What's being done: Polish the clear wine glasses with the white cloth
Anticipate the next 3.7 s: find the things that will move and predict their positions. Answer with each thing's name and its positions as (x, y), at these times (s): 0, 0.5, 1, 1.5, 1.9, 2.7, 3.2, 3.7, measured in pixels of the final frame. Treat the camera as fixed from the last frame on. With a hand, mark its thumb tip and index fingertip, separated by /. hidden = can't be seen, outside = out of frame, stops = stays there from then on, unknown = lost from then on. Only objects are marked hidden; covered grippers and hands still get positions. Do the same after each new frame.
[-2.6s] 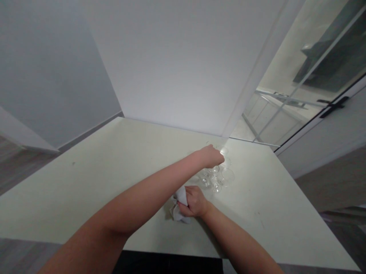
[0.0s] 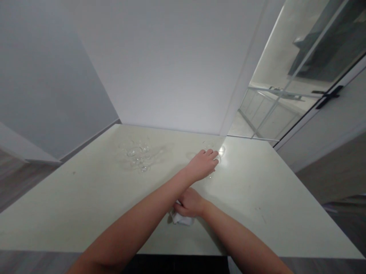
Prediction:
white cloth: (181, 216) (182, 214) (177, 206) (178, 207) (178, 207) (179, 206) (180, 203) (190, 184)
clear wine glass: (214, 167) (211, 164) (184, 161) (123, 203) (102, 180) (107, 178) (97, 176) (97, 176)
clear wine glass: (209, 150) (214, 157) (190, 153) (139, 191) (120, 172) (123, 169) stops
left hand: (215, 171)/(216, 164) (214, 157)/(217, 153) (184, 148)/(187, 149) (126, 189)/(128, 190) (108, 168)/(105, 169) (124, 162)/(112, 156) (120, 153)/(106, 149) (196, 172)/(196, 166)
right hand: (173, 207)/(170, 202) (172, 206)/(176, 204) (172, 205)/(175, 204) (172, 204)/(175, 203) (172, 203)/(176, 203) (172, 203)/(176, 202) (175, 197)/(177, 196) (207, 164)/(194, 165)

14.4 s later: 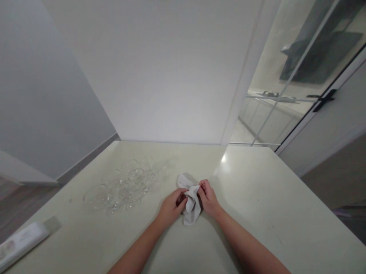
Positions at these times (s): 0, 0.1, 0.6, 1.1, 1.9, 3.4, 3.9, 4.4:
white cloth: (191, 199) (191, 200) (188, 200) (186, 201) (192, 189) (204, 191) (207, 181) (206, 183)
clear wine glass: hidden hidden hidden hidden (181, 193) (193, 184) (188, 183) (192, 180)
left hand: (187, 198)/(189, 192) (188, 197)/(190, 192) (192, 208)/(189, 187) (186, 195)/(183, 183) (187, 197)/(184, 183) (198, 191)/(193, 172) (190, 185)/(190, 177) (193, 185)/(192, 178)
right hand: (199, 188)/(199, 189) (201, 187)/(201, 187) (191, 199)/(193, 191) (186, 198)/(185, 193) (195, 182)/(191, 181) (197, 185)/(195, 179) (206, 174)/(206, 174) (208, 173)/(205, 173)

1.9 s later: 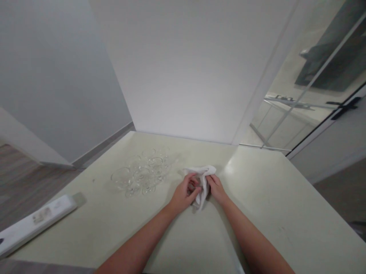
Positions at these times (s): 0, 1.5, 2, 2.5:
white cloth: (202, 183) (215, 186) (218, 177) (217, 179)
clear wine glass: (194, 185) (205, 178) (200, 177) (203, 175)
left hand: (199, 189)/(196, 176) (210, 185)/(206, 166) (203, 178)/(202, 171) (205, 179)/(203, 172)
right hand: (206, 176)/(202, 175) (209, 179)/(206, 174) (218, 170)/(216, 170) (219, 170)/(215, 169)

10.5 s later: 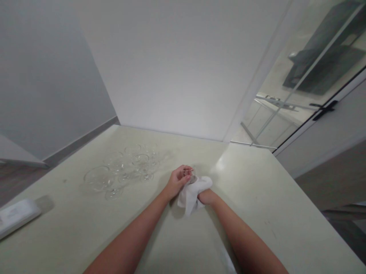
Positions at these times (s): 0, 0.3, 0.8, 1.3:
white cloth: (193, 193) (193, 191) (197, 192) (195, 184)
clear wine glass: (189, 176) (186, 171) (190, 172) (186, 168)
left hand: (190, 177)/(192, 171) (190, 175)/(190, 166) (190, 176)/(193, 166) (188, 170)/(182, 155)
right hand: (188, 192)/(187, 191) (190, 186)/(188, 185) (192, 183)/(189, 183) (198, 170)/(192, 168)

